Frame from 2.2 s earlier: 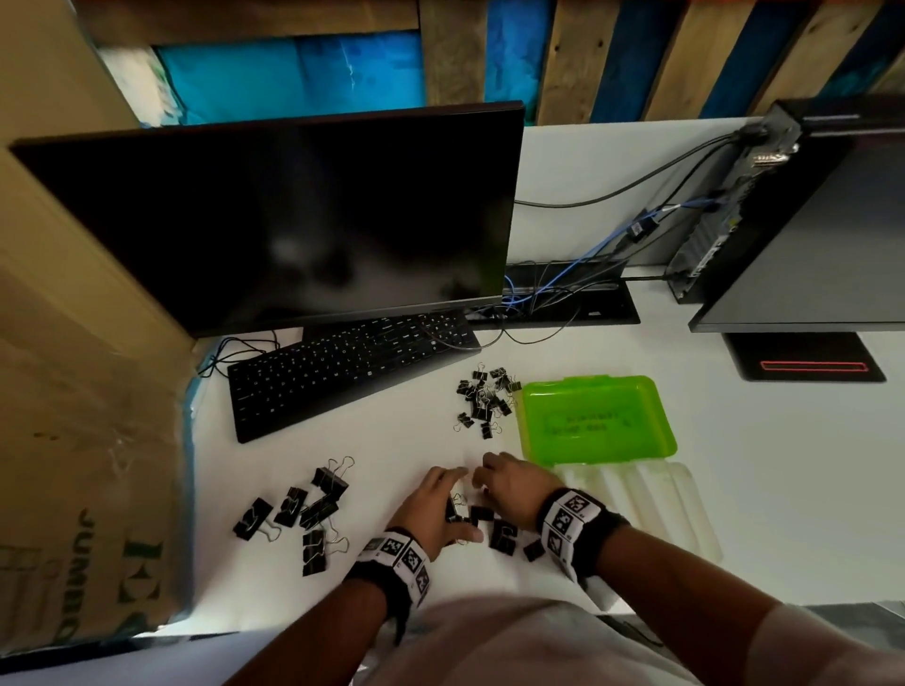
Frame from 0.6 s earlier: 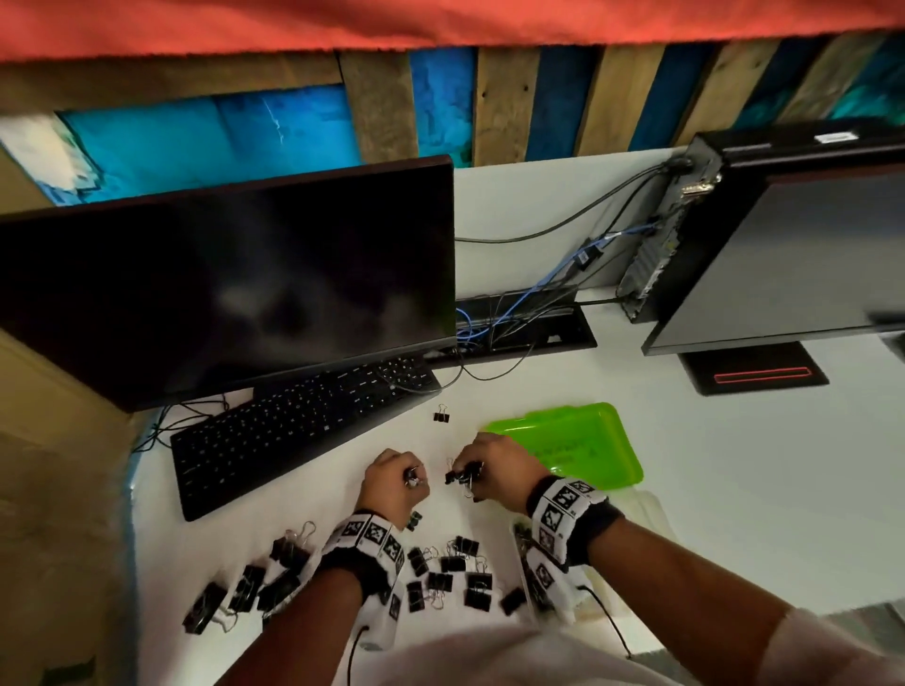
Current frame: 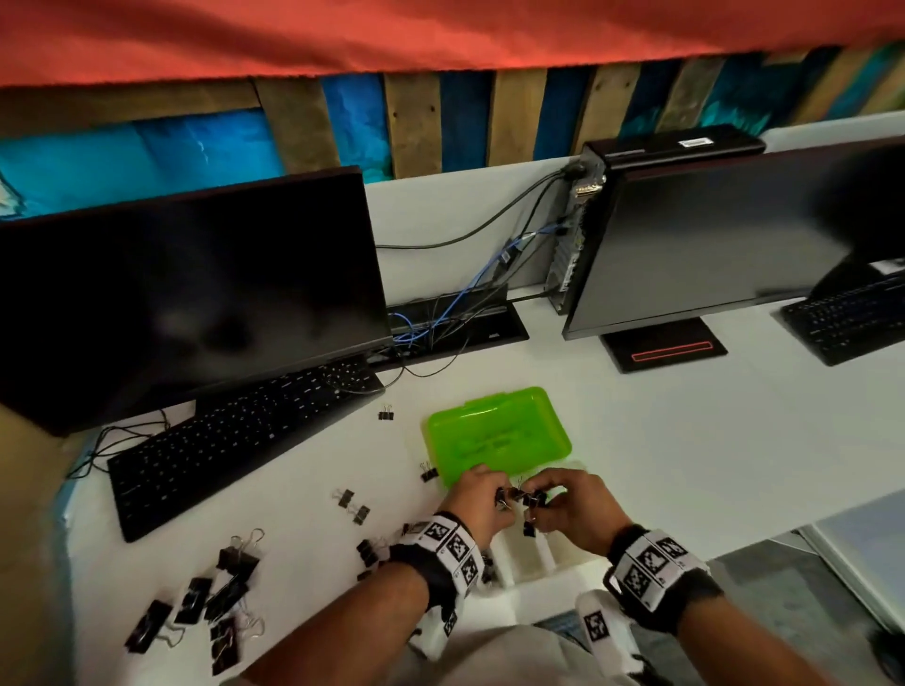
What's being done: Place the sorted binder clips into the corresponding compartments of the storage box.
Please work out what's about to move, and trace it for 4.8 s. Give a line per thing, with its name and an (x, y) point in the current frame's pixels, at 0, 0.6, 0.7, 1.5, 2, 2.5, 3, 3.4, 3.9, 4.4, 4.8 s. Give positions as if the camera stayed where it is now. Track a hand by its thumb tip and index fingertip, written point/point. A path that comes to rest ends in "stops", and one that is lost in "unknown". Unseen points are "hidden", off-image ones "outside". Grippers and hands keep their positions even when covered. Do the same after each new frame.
bunch of small black binder clips: (520, 502) (528, 529) (528, 529) (506, 528) stops
bunch of medium black binder clips: (375, 554) (375, 554) (375, 554) (375, 554) (375, 554) (375, 554) (375, 554) (375, 554) (375, 554) (375, 554) (399, 576)
small black binder clip: (386, 414) (386, 414) (386, 414) (386, 414) (386, 414) (396, 443) (407, 475) (417, 505) (536, 512) hidden hidden
left hand: (510, 511)/(506, 498) (505, 518)/(507, 490) (504, 512)/(505, 482) (372, 492)/(362, 458) (357, 492)/(364, 483) (357, 485)/(370, 440) (401, 488)/(409, 481) (363, 496)/(386, 497) (487, 498)/(511, 495) (444, 486)/(468, 474) (388, 633)/(393, 529)
right hand: (531, 518)/(527, 496) (537, 547)/(527, 526) (541, 549)/(528, 528) (518, 469)/(504, 469) (401, 453)/(378, 425) (402, 466)/(388, 438) (418, 476)/(411, 468) (427, 498)/(426, 505) (540, 510)/(537, 509) (523, 513)/(511, 520) (447, 584)/(397, 551)

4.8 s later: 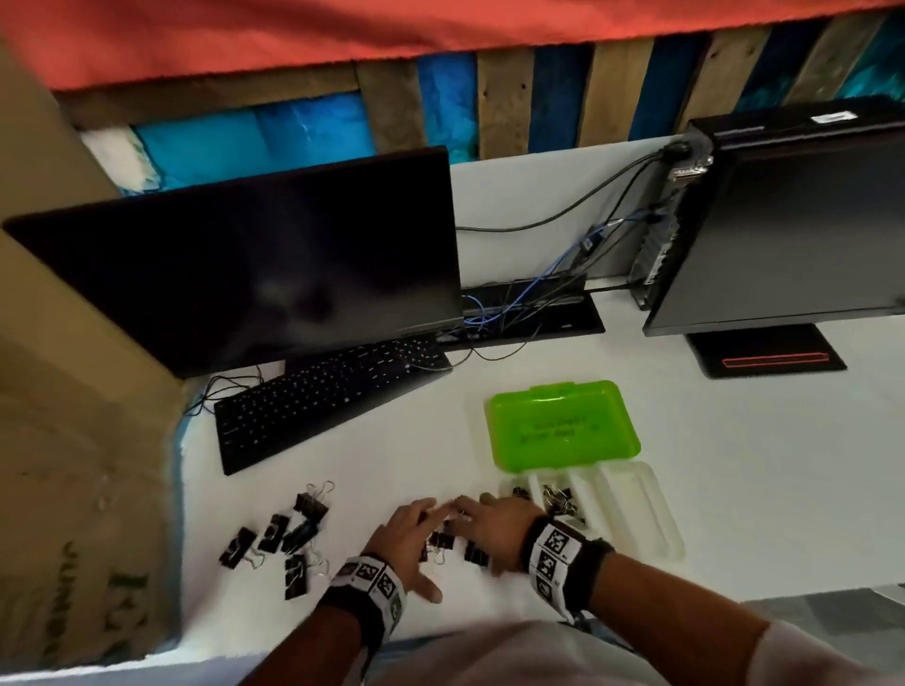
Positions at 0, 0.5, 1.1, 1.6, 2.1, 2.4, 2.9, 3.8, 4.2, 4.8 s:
bunch of medium black binder clips: (452, 546) (453, 551) (575, 467) (600, 507) (600, 507) (600, 507) (589, 504) (608, 508) stops
left hand: (438, 597)/(450, 502) (449, 562)/(453, 533) (475, 553)/(470, 498) (461, 543)/(459, 516) (435, 527)/(442, 525) (438, 524)/(438, 522) (548, 491)/(545, 483) (626, 484)/(609, 459) (604, 452)/(590, 444) (588, 453)/(590, 452)
right hand: (498, 563)/(453, 523) (478, 546)/(465, 540) (577, 467)/(569, 465) (610, 488)/(596, 470) (522, 567)/(507, 568) (518, 612)/(516, 607) (596, 517)/(573, 488) (622, 510)/(617, 497) (608, 501)/(592, 473) (606, 533)/(597, 511)

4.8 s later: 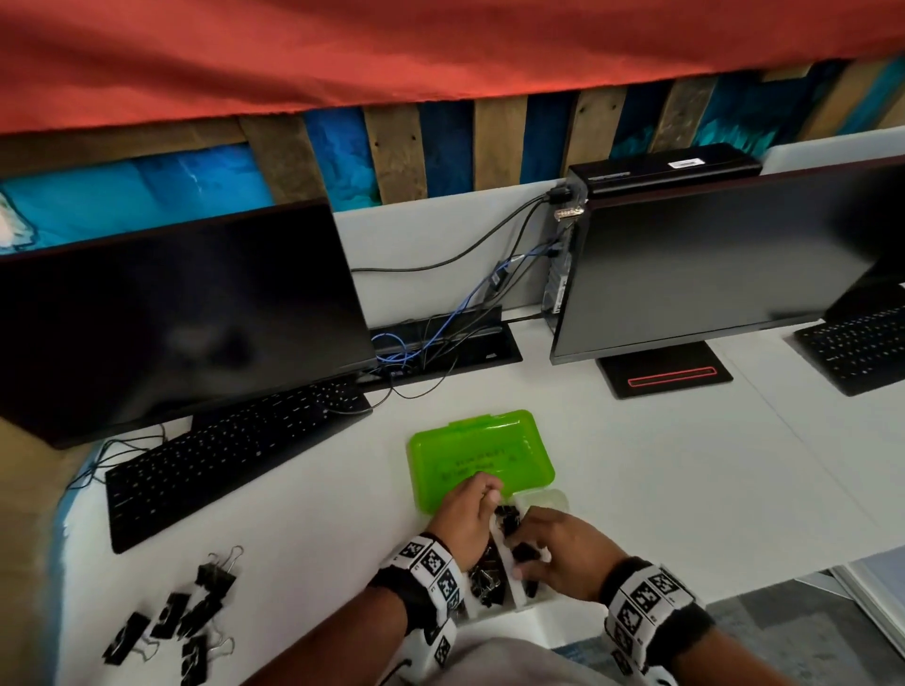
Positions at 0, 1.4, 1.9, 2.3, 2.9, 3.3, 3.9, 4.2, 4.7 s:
bunch of large black binder clips: (181, 622) (216, 608) (263, 592) (302, 584) (533, 505) (569, 540) (555, 538) stops
large black binder clip: hidden hidden hidden hidden (248, 613) (248, 613) (248, 613) (270, 610) (304, 606)
left hand: (496, 489)/(501, 486) (210, 634)/(199, 590) (239, 609)/(245, 583) (268, 594)/(280, 599) (496, 486)/(495, 485) (566, 495)/(563, 490) (406, 502)/(415, 488) (309, 594)/(295, 565) (311, 585)/(307, 558)
right hand: (516, 569)/(510, 546) (222, 607)/(220, 589) (275, 573)/(267, 574) (319, 560)/(324, 567) (566, 503)/(555, 503) (589, 542)/(576, 524) (562, 510)/(563, 511) (554, 503)/(556, 470) (571, 512)/(559, 494)

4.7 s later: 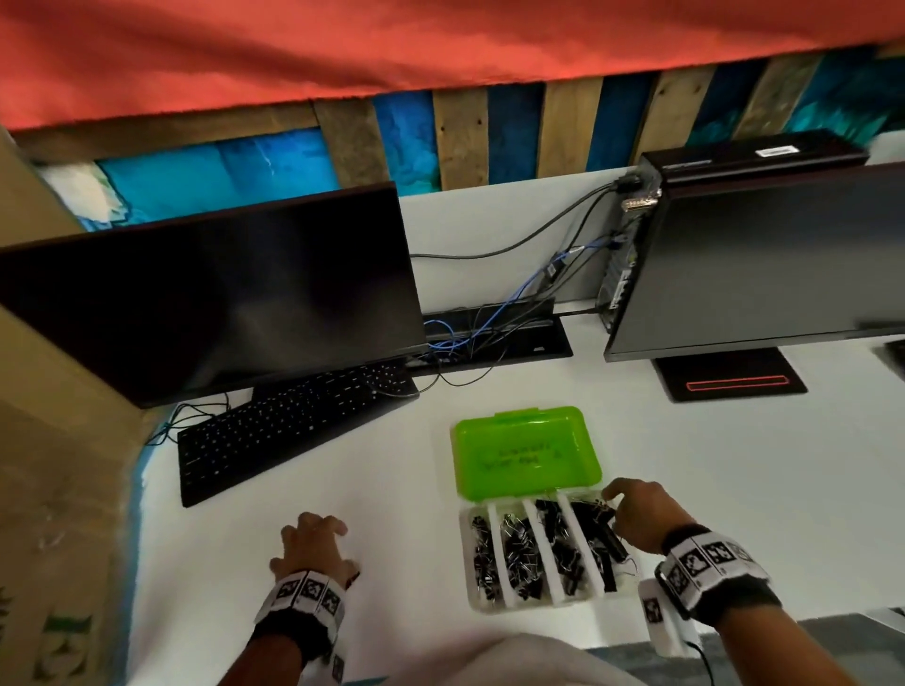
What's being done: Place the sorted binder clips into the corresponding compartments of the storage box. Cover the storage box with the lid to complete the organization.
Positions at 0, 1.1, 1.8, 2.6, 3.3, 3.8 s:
green plastic box lid: (525, 453) (528, 449) (527, 451) (550, 540) stops
large black binder clip: (348, 577) (626, 536) hidden hidden hidden hidden
left hand: (354, 558)/(351, 533) (494, 464)/(490, 438) (474, 471)/(472, 446) (519, 614)/(519, 563) (538, 603)/(537, 550) (549, 622)/(547, 549)
right hand: (616, 515)/(603, 495) (624, 555)/(603, 515) (612, 547)/(601, 512) (613, 543)/(625, 509) (606, 545)/(613, 497) (588, 645)/(590, 575)

